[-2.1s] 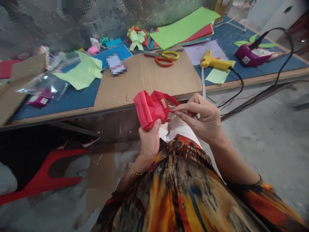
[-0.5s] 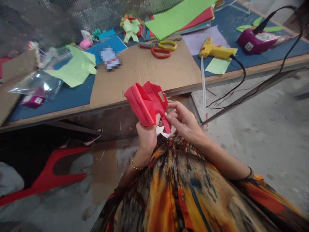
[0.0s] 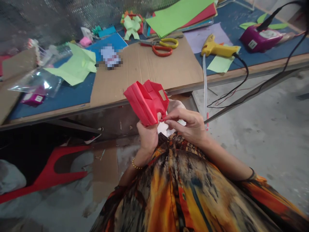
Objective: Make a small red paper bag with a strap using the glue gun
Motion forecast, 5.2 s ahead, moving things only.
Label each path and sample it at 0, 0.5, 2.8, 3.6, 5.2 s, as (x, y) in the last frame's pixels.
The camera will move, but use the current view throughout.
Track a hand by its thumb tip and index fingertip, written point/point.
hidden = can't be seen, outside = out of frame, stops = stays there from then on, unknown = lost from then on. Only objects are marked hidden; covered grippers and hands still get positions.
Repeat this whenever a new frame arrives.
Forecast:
red paper bag with strap: (146, 102) (141, 96) (138, 93) hidden hidden
yellow hot glue gun: (216, 49) (216, 49) hidden (184, 114) (184, 111)
left hand: (224, 107)/(213, 111) (215, 101)/(205, 102) (215, 86)/(207, 95) unknown
right hand: (221, 116)/(221, 118) (249, 97)/(244, 99) unknown

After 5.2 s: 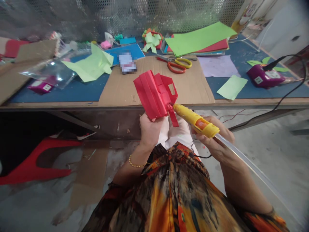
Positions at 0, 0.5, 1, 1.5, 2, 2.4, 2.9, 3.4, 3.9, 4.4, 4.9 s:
red paper bag with strap: hidden (153, 94) (153, 92) (156, 85) (151, 86) (155, 88) (159, 90) (163, 89) stops
yellow hot glue gun: (197, 121) (195, 123) (195, 123) (219, 86) (223, 62) (234, 64) stops
right hand: (254, 129)/(254, 127) (251, 130)/(253, 129) (252, 132)/(254, 131) (278, 104)/(275, 102) (287, 70)/(291, 63) (283, 65)/(284, 63) (238, 113)/(235, 112) (240, 106)/(239, 113) (236, 104)/(239, 112) stops

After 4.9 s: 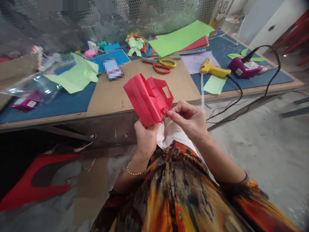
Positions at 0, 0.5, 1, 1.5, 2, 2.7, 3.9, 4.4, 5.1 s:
red paper bag with strap: (148, 99) (149, 99) (150, 99) (152, 96) (153, 95) (156, 95) (154, 95) (152, 97) (145, 112)
left hand: (221, 108)/(215, 112) (223, 109)/(216, 112) (224, 109)/(217, 112) (229, 108)/(218, 110) (227, 107)/(215, 109) (229, 108)/(218, 112) (221, 111)/(213, 114) (219, 111)/(212, 114) (214, 112)/(210, 106)
right hand: (221, 106)/(227, 112) (222, 106)/(228, 110) (220, 106)/(228, 111) (221, 106)/(228, 112) (228, 103)/(229, 110) (221, 106)/(227, 114) (222, 108)/(223, 112) (219, 110)/(225, 115) (233, 117)/(240, 120)

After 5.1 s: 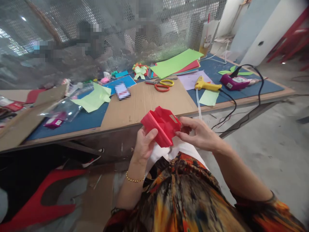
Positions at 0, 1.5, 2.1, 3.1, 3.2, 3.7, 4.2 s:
red paper bag with strap: (161, 126) (169, 142) (172, 143) (175, 140) (175, 140) (174, 142) (173, 139)
left hand: (215, 124)/(213, 119) (219, 127)/(216, 123) (221, 131)/(219, 125) (223, 137)/(219, 126) (225, 137)/(219, 126) (225, 135)/(219, 127) (220, 135)/(215, 127)
right hand: (234, 128)/(240, 130) (226, 134)/(220, 128) (225, 136)/(224, 130) (228, 132)/(225, 129) (228, 132)/(225, 130) (227, 134)/(229, 134) (239, 123)/(234, 124)

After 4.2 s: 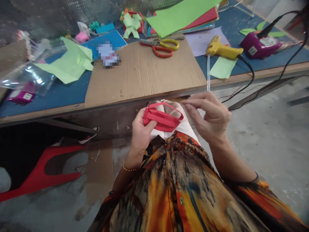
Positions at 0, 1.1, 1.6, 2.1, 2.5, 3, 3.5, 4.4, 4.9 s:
red paper bag with strap: (162, 118) (166, 116) (162, 110) (108, 61) (112, 33) (133, 38) (141, 46) (125, 38) (131, 38)
left hand: (218, 113)/(212, 105) (219, 120)/(215, 101) (215, 109)/(214, 105) (195, 47)/(197, 45) (196, 27)/(194, 16) (197, 32)/(196, 36) (198, 31)/(197, 42) (185, 31)/(187, 32) (192, 30)/(192, 35)
right hand: (243, 100)/(236, 101) (228, 113)/(229, 114) (228, 110)/(226, 101) (210, 52)/(213, 53) (195, 18)/(200, 22) (193, 21)/(200, 34) (201, 39)/(204, 40) (198, 32)/(201, 35) (196, 36)/(202, 42)

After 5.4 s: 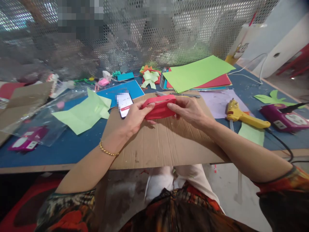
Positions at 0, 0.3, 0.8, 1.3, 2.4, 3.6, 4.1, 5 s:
red paper bag with strap: (159, 107) (160, 105) (160, 105) (160, 107) (160, 111) (151, 84) (153, 87) (153, 86)
left hand: (217, 96)/(216, 97) (222, 101)/(218, 93) (219, 99)/(217, 95) (220, 100)/(217, 96) (225, 105)/(219, 101) (209, 97)/(207, 91) stops
right hand: (221, 98)/(225, 105) (224, 96)/(225, 103) (225, 97)/(228, 104) (224, 106)/(226, 99) (225, 103)/(227, 106) (232, 97)/(223, 101) (231, 100)/(221, 103) (230, 99)/(227, 101)

